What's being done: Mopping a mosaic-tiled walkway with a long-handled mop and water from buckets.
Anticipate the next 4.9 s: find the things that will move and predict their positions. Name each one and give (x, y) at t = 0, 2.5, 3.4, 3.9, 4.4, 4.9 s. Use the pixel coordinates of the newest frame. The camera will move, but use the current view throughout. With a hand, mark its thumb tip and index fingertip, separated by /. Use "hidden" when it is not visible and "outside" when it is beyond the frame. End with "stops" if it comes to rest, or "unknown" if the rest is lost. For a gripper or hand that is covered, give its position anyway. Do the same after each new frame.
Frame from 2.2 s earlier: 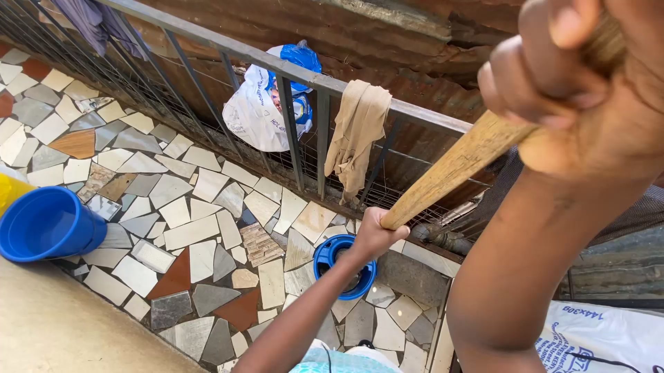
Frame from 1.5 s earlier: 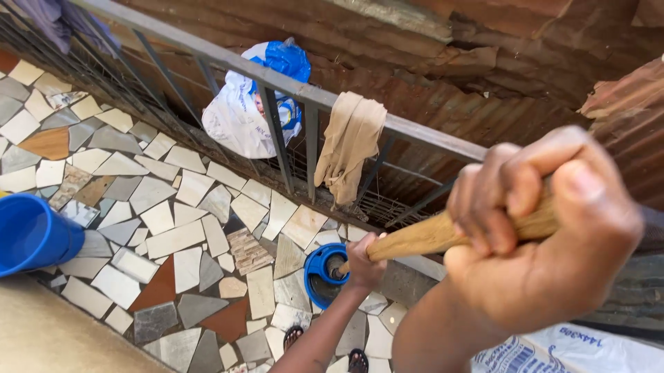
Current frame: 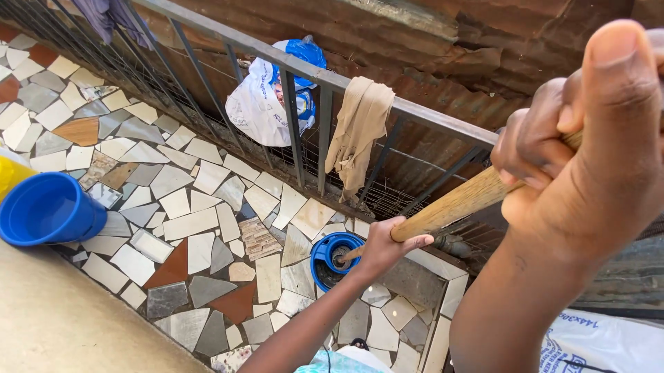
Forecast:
wooden-handled string mop: (407, 229) (397, 258) (389, 201) (390, 229) (375, 258) (134, 197)
left hand: (430, 241)/(416, 240) (413, 248)/(402, 252) (402, 224)/(389, 229) (397, 224)/(384, 229) (395, 254)/(383, 256) (213, 173)/(211, 187)
right hand: (623, 73)/(577, 151) (530, 236)/(590, 216) (421, 145)/(466, 129) unknown

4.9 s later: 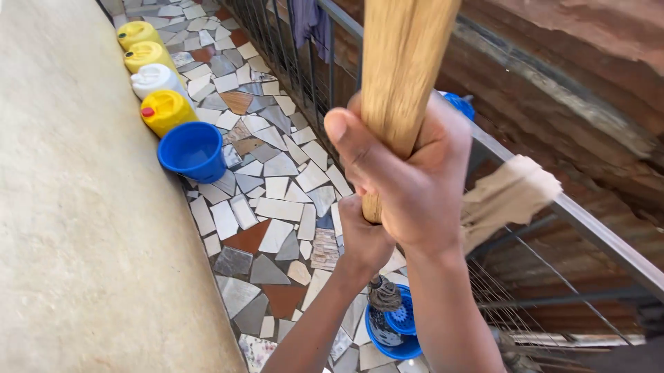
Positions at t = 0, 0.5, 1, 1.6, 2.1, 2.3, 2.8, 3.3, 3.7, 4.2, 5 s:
wooden-handled string mop: (373, 207) (280, 83) (252, 1) outside outside outside outside outside outside outside outside
left hand: (411, 205)/(400, 215) (310, 113)/(304, 111) (268, 19)/(265, 24) outside outside outside outside outside outside outside outside
right hand: (338, 116)/(355, 132) (262, 7)/(281, 26) outside outside outside outside outside outside outside outside outside

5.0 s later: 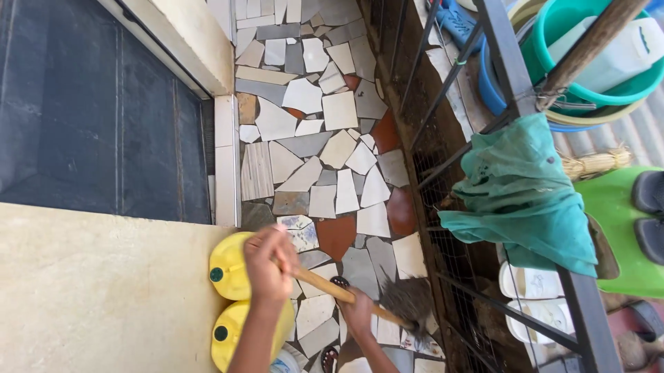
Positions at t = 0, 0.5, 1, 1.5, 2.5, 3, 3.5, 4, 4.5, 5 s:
wooden-handled string mop: (342, 294) (329, 216) (229, 254) (256, 201) (229, 243) (302, 238) (367, 369) outside outside outside
left hand: (280, 232)/(276, 260) (324, 286)/(295, 297) (94, 286)/(113, 328) (215, 264)/(223, 267) (228, 264)/(216, 300) (202, 283)/(206, 315) outside outside outside outside
right hand: (341, 295)/(346, 294) (327, 199)/(332, 197) (242, 256)/(243, 253) (266, 202)/(266, 192) (237, 241)/(240, 236) (315, 232)/(311, 226) (377, 331)/(381, 320) outside/(378, 371) (296, 359)/(307, 353) outside

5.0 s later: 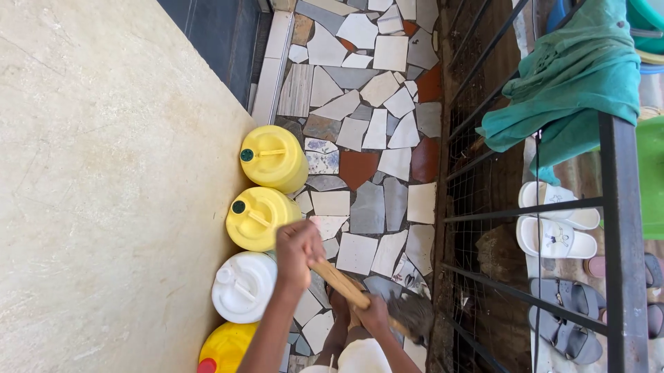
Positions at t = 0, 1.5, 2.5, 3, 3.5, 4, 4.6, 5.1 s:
wooden-handled string mop: (358, 297) outside (329, 298) (332, 315) (289, 345) (388, 367) outside outside
left hand: (313, 224)/(301, 251) outside outside outside unknown
right hand: (354, 303)/(356, 293) outside (326, 269)/(332, 267) (336, 287)/(341, 284) (298, 341)/(296, 337) (381, 322)/(388, 313) outside (355, 334)/(366, 322)

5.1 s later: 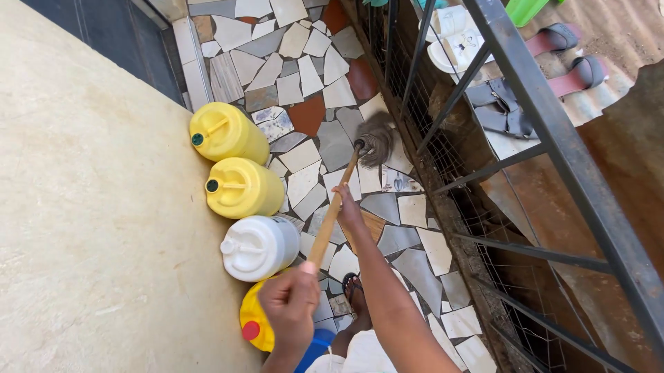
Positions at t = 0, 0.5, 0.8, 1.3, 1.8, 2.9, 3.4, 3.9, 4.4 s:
wooden-handled string mop: (334, 207) (330, 282) (357, 316) (304, 271) outside (337, 363) outside (389, 313) outside
left hand: (309, 271)/(302, 303) (197, 235)/(214, 268) (296, 268)/(293, 310) outside outside outside outside outside outside
right hand: (332, 208)/(335, 191) (339, 281)/(342, 274) (361, 313)/(364, 308) (303, 247)/(309, 248) (309, 364)/(304, 341) (334, 320)/(336, 300) outside (380, 277)/(386, 263) (433, 354)/(434, 342)

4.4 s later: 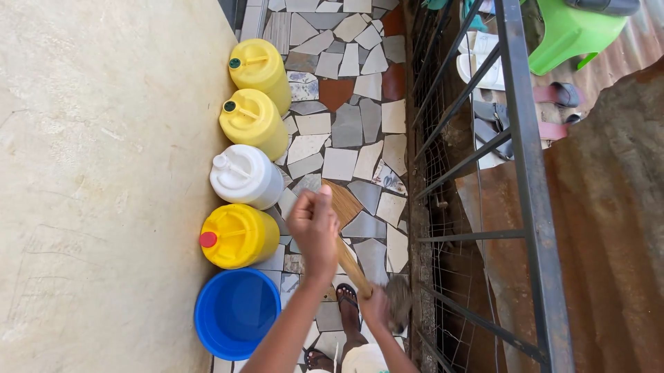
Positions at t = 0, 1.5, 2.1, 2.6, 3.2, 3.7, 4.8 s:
wooden-handled string mop: (361, 282) (309, 323) (207, 294) (185, 329) (272, 355) (204, 371) outside
left hand: (322, 192)/(321, 224) (209, 271)/(223, 297) (91, 370)/outside outside/(14, 371) outside outside outside
right hand: (361, 292)/(366, 285) (316, 321)/(327, 316) (236, 268)/(243, 266) (232, 307)/(236, 297) (301, 326)/(304, 317) (244, 331)/(251, 320) (202, 329)/(205, 311)

